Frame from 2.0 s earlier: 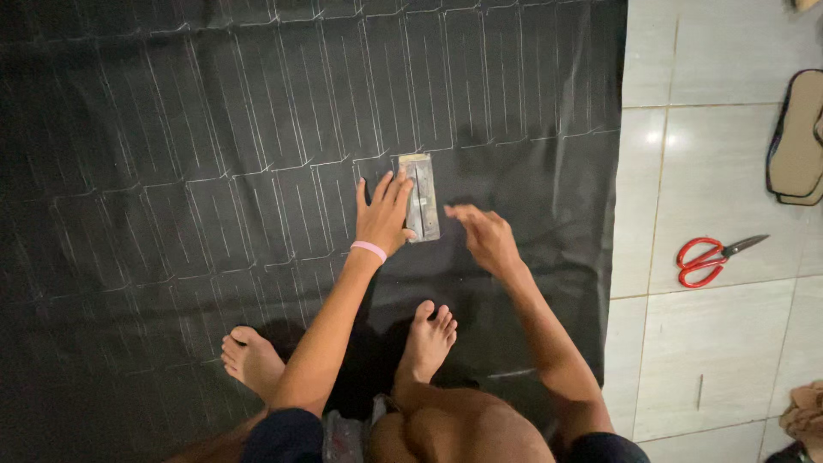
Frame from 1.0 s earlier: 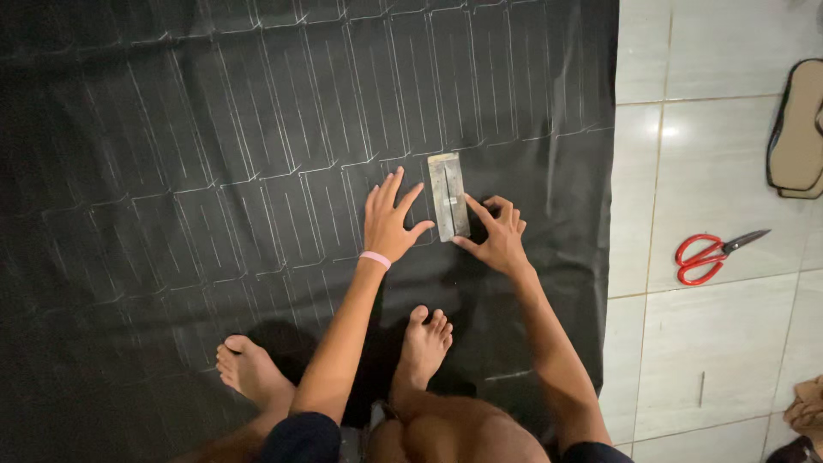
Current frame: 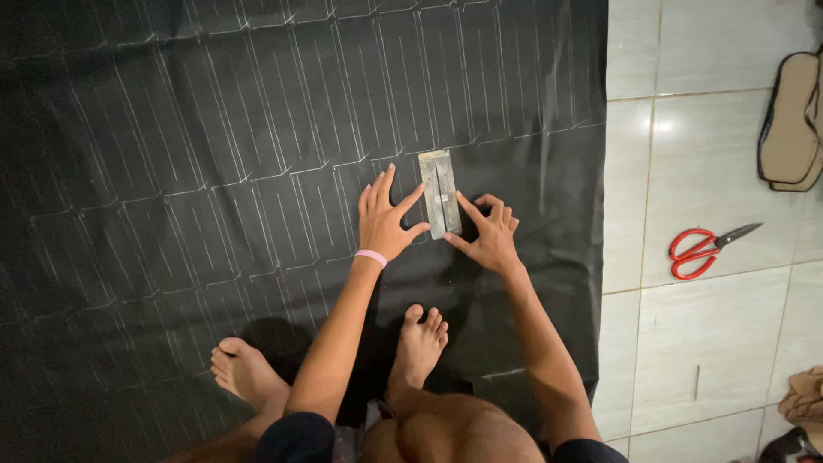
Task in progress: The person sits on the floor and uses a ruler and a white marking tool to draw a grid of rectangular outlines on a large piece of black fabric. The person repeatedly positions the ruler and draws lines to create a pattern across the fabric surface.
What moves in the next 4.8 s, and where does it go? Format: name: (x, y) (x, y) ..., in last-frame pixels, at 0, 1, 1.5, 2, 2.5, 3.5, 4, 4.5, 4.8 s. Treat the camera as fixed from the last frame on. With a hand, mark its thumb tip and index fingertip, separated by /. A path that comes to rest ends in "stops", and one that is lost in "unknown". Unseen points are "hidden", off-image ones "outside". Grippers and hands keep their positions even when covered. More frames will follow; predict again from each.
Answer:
rectangular metal ruler template: (440, 194) (438, 190) (438, 193) (440, 198) (446, 205) (464, 266) (464, 266) (464, 266) (439, 231)
small white marking tool: hidden (431, 223) (459, 154) (448, 242) (448, 207) hidden hidden hidden hidden
left hand: (429, 228)/(424, 187) (441, 224)/(447, 200) (443, 210)/(444, 197) (432, 230)/(443, 192) (435, 233)/(423, 176) (407, 270)/(401, 243) (376, 241)/(367, 232) (453, 227)/(409, 209) (451, 211)/(410, 180)
right hand: (446, 239)/(459, 197) (441, 222)/(439, 222) (473, 167)/(461, 158) (470, 255)/(453, 245) (465, 225)/(450, 207) (515, 413)/(527, 387) (504, 417)/(513, 398) (520, 385)/(531, 368) (511, 369)/(521, 356)

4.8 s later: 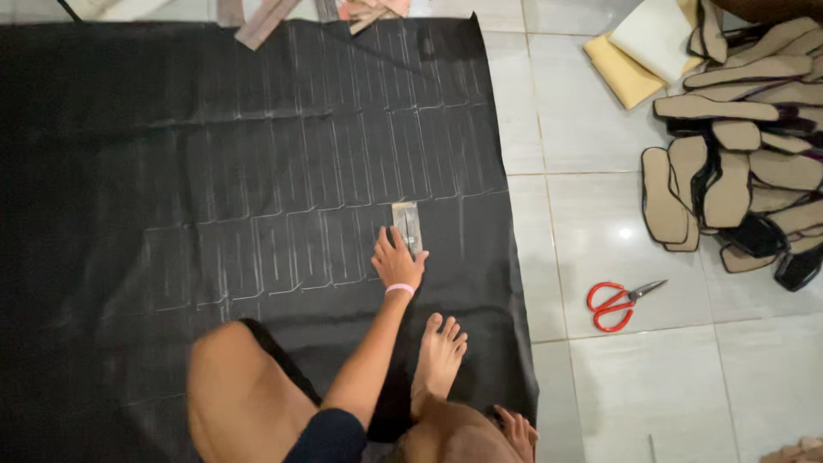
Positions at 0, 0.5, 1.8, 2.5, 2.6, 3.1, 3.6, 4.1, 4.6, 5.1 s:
small white marking tool: hidden hidden hidden hidden hidden (412, 273) (406, 223) (430, 241) (429, 281) (423, 269)
left hand: (426, 252)/(393, 226) (406, 251)/(405, 258) (410, 269)/(406, 239) (418, 273)/(406, 238) (417, 275)/(406, 240) (429, 281)/(429, 260) (437, 274)/(427, 262) (410, 283)/(417, 248) (411, 282)/(417, 243) (413, 281)/(402, 233)
right hand: (492, 411)/(499, 393) (443, 264)/(448, 234) (433, 283)/(437, 254) (431, 282)/(436, 253) (431, 283)/(436, 253) (424, 273)/(418, 271) (415, 236)/(408, 229) (442, 255)/(432, 242) (445, 286)/(431, 284) (435, 281)/(423, 266)

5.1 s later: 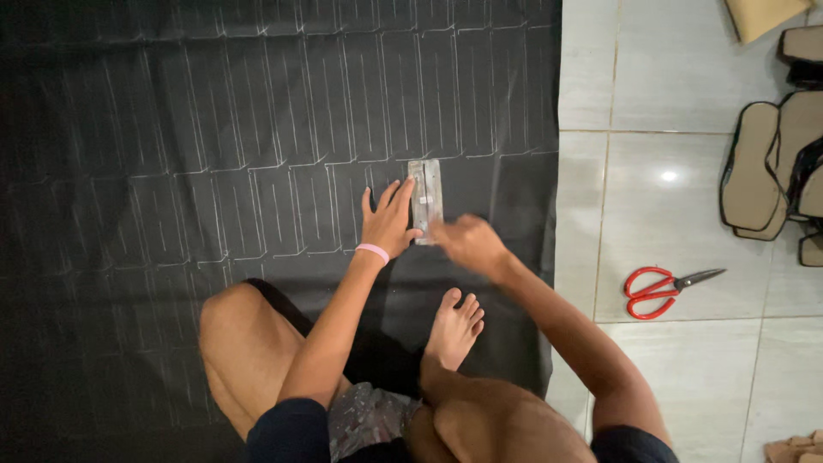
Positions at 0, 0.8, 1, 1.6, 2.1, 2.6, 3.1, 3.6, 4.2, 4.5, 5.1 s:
rectangular metal ruler template: (426, 201) (468, 198) (467, 196) (466, 195) (465, 194) (459, 193) (464, 191) (469, 190) (475, 194) (479, 191) (505, 196)
small white marking tool: (431, 226) hidden hidden hidden hidden (454, 227) (465, 146) (489, 235) (483, 181) (501, 212) hidden
left hand: (418, 236)/(409, 180) (448, 222)/(444, 185) (452, 223)/(450, 185) (451, 222)/(450, 188) (468, 228)/(461, 195) (455, 225)/(465, 200) (479, 217)/(474, 199) (462, 224)/(465, 212) (469, 231)/(459, 175) (472, 228)/(464, 171) (486, 220)/(483, 181)
right hand: (444, 241)/(432, 223) (476, 242)/(487, 203) (472, 240)/(485, 201) (471, 239)/(484, 202) (475, 235)/(489, 199) (468, 235)/(458, 229) (479, 154)/(474, 150) (501, 246)/(492, 241) (498, 195)/(489, 179) (511, 220)/(501, 214) (505, 239)/(523, 195)

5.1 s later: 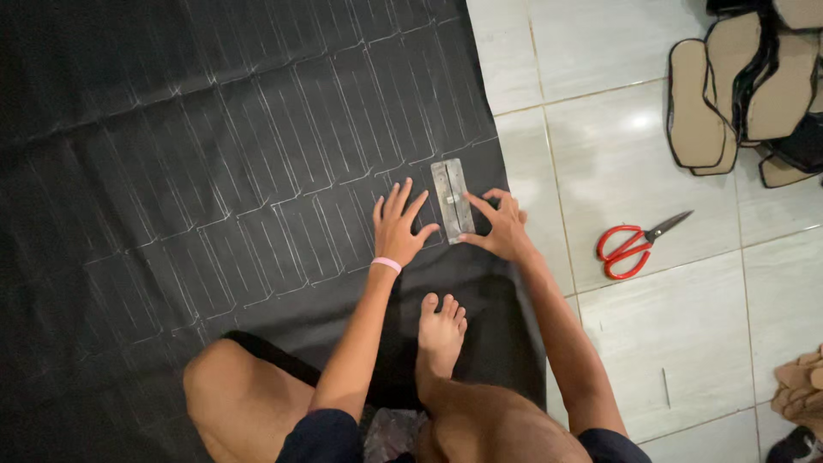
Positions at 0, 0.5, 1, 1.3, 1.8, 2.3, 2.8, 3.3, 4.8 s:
rectangular metal ruler template: (453, 201) (448, 200) (448, 198) (447, 198) (448, 198) (443, 198) (444, 198) (443, 198) (468, 195)
small white marking tool: hidden hidden hidden hidden hidden hidden (441, 237) (467, 159) (511, 202)
left hand: (438, 229)/(425, 191) (434, 228)/(433, 199) (434, 228)/(433, 197) (433, 228)/(433, 197) (433, 228)/(432, 197) (462, 226)/(453, 203) (452, 236)/(458, 214) (463, 214)/(456, 202) (470, 230)/(454, 177)
right hand: (462, 243)/(470, 196) (459, 241)/(466, 196) (459, 238)/(465, 195) (458, 239)/(465, 195) (458, 239)/(465, 195) (487, 194)/(494, 176) (453, 235)/(443, 234) (479, 165)/(466, 160) (518, 192)/(514, 193)

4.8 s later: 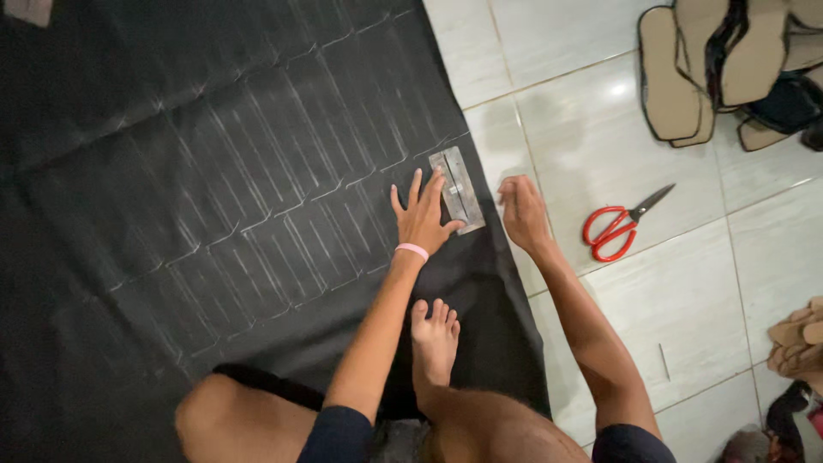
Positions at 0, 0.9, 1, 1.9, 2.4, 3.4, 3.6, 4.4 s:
rectangular metal ruler template: (457, 190) (456, 184) (456, 184) (450, 184) (453, 188) (452, 181) (455, 180) (308, 283)
small white marking tool: (500, 194) hidden hidden (453, 219) (439, 147) (500, 199) (471, 167) hidden
left hand: (462, 226)/(441, 174) (443, 217)/(440, 187) (444, 218)/(440, 186) (463, 221)/(474, 194) (480, 216)/(472, 203) (455, 214)/(464, 190) (459, 214)/(444, 171) (333, 299)/(314, 291)
right hand: (506, 183)/(503, 185) (469, 224)/(475, 182) (469, 224)/(475, 182) (466, 220)/(457, 220) (459, 153)/(441, 150) (511, 205)/(497, 201) (490, 181)/(476, 172) (522, 314)/(523, 306)

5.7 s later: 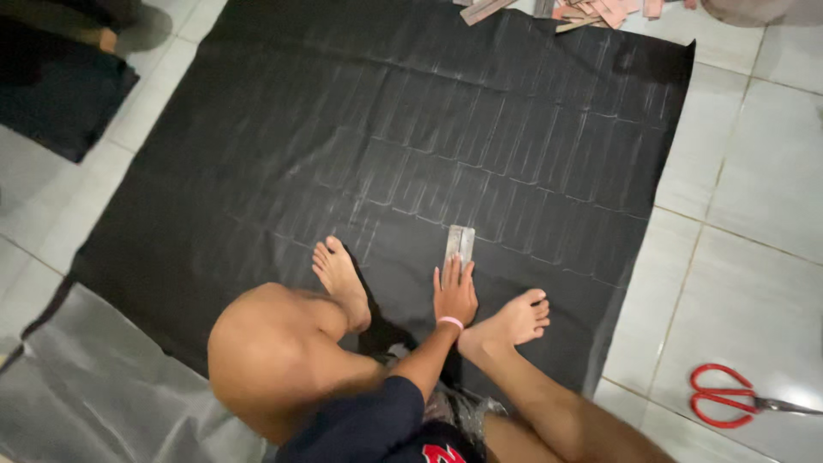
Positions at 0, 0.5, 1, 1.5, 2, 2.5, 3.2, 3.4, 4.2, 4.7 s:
rectangular metal ruler template: (458, 255) (467, 223) (448, 243) (427, 276) (422, 269) (415, 262) (414, 262) (414, 262) (429, 260) (424, 264)
small white marking tool: hidden hidden hidden hidden hidden hidden hidden hidden (405, 261) (416, 247)
left hand: (471, 282)/(469, 262) (477, 257)/(478, 236) (455, 278)/(460, 252) (408, 245)/(400, 217) (394, 277)/(399, 239) (397, 283)/(407, 249) (396, 283)/(407, 249) (396, 282)/(408, 247) (422, 297)/(437, 277) (409, 290)/(432, 265)
right hand: (496, 307)/(502, 295) (524, 372)/(537, 360) (596, 448)/(623, 445) (624, 400)/(651, 413) (422, 304)/(442, 270) (417, 296)/(433, 269) (416, 295)/(431, 268) (416, 296)/(432, 270) (418, 276)/(410, 264) (425, 256)/(418, 248)

